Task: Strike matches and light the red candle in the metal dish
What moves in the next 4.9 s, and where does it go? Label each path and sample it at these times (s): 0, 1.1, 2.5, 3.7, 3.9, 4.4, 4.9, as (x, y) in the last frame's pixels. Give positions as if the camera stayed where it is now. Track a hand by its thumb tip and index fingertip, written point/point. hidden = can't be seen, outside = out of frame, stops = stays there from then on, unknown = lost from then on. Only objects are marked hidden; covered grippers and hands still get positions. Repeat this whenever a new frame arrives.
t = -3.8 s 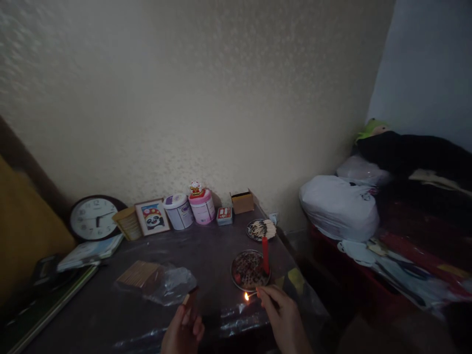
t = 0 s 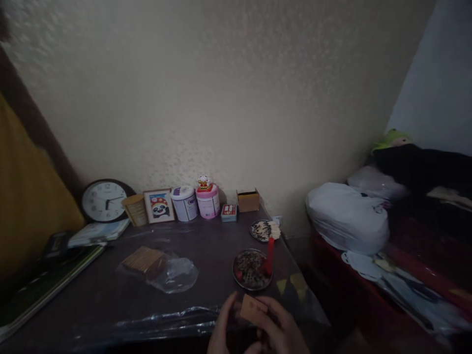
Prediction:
brown cardboard matchbox: (253, 311) (253, 316) (267, 347) (245, 317) (241, 314) (240, 319) (243, 320)
wooden matchstick: hidden hidden (267, 302) (263, 299) (262, 298) (272, 293) (270, 296)
right hand: (253, 311)/(249, 306) (258, 304)/(258, 315) (270, 294)/(269, 305) (262, 304)/(258, 310) (263, 300)/(261, 304) (274, 293)/(265, 289) (275, 296)/(269, 293)

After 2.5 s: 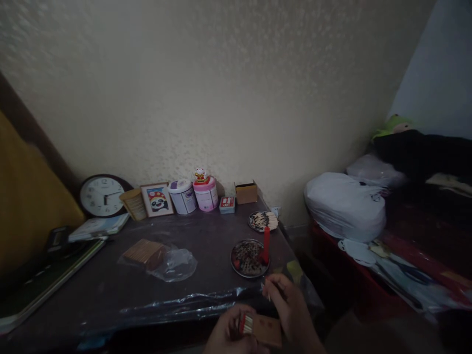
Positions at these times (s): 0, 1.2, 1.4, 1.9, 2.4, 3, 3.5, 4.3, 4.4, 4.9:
brown cardboard matchbox: (263, 328) (242, 302) (237, 300) (236, 304) (239, 305) (240, 305) (228, 296) (234, 317) (210, 284) (195, 281)
wooden matchstick: (263, 288) (259, 285) (258, 284) (267, 280) (265, 283) (253, 303) (257, 288) (253, 291) (259, 283) (259, 288)
left hand: (261, 347)/(257, 319) (245, 314)/(239, 291) (230, 309)/(242, 291) (226, 311)/(243, 296) (228, 313)/(243, 296) (231, 314)/(244, 297) (223, 307)/(232, 293) (224, 321)/(232, 296) (206, 301)/(213, 291) (196, 278)/(197, 278)
right hand: (265, 281)/(265, 291) (258, 290)/(254, 296) (259, 286)/(257, 290) (269, 279)/(261, 276) (270, 282)/(264, 280) (262, 305)/(252, 307) (263, 287)/(256, 289) (262, 289)/(255, 290) (265, 282)/(260, 283) (267, 280)/(261, 279)

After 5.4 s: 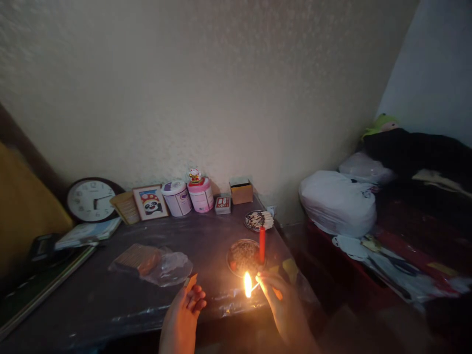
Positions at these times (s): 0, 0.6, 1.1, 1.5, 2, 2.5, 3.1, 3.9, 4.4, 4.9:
brown cardboard matchbox: (191, 284) (203, 281) (224, 286) (220, 284) (201, 278) (211, 278) (212, 278) (215, 277) (213, 277) (203, 277)
wooden matchstick: (254, 288) (249, 292) (244, 301) (242, 302) (240, 299) (237, 295) (237, 293) (236, 295) (237, 295) (241, 277)
left hand: (191, 284)/(193, 284) (201, 289)/(204, 283) (221, 290)/(226, 282) (216, 287)/(222, 279) (195, 287)/(199, 279) (202, 287)/(210, 278) unknown
right hand: (262, 278)/(254, 282) (256, 281)/(255, 296) (248, 288)/(246, 293) (246, 289)/(243, 292) (244, 285)/(243, 294) (240, 281)/(239, 287) (240, 280)/(239, 288) (239, 285)/(238, 290) (239, 285)/(238, 289) (247, 273)/(244, 280)

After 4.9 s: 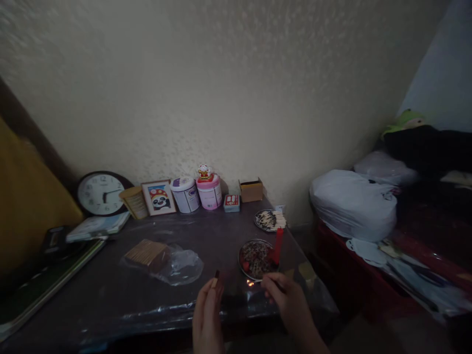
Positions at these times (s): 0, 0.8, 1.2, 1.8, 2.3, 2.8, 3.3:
brown cardboard matchbox: (216, 279) (208, 286) (205, 288) (216, 274) (222, 273) stops
wooden matchstick: (257, 281) (252, 260) (252, 258) (244, 287) (241, 300) stops
left hand: (210, 288)/(215, 280) (199, 294)/(207, 286) (194, 292)/(209, 284) (210, 282)/(216, 274) (215, 278)/(220, 274) stops
right hand: (264, 278)/(260, 284) (259, 260)/(256, 265) (259, 257)/(257, 260) (252, 280)/(251, 291) (249, 290)/(247, 299) (247, 289)/(247, 301) (247, 289)/(249, 302)

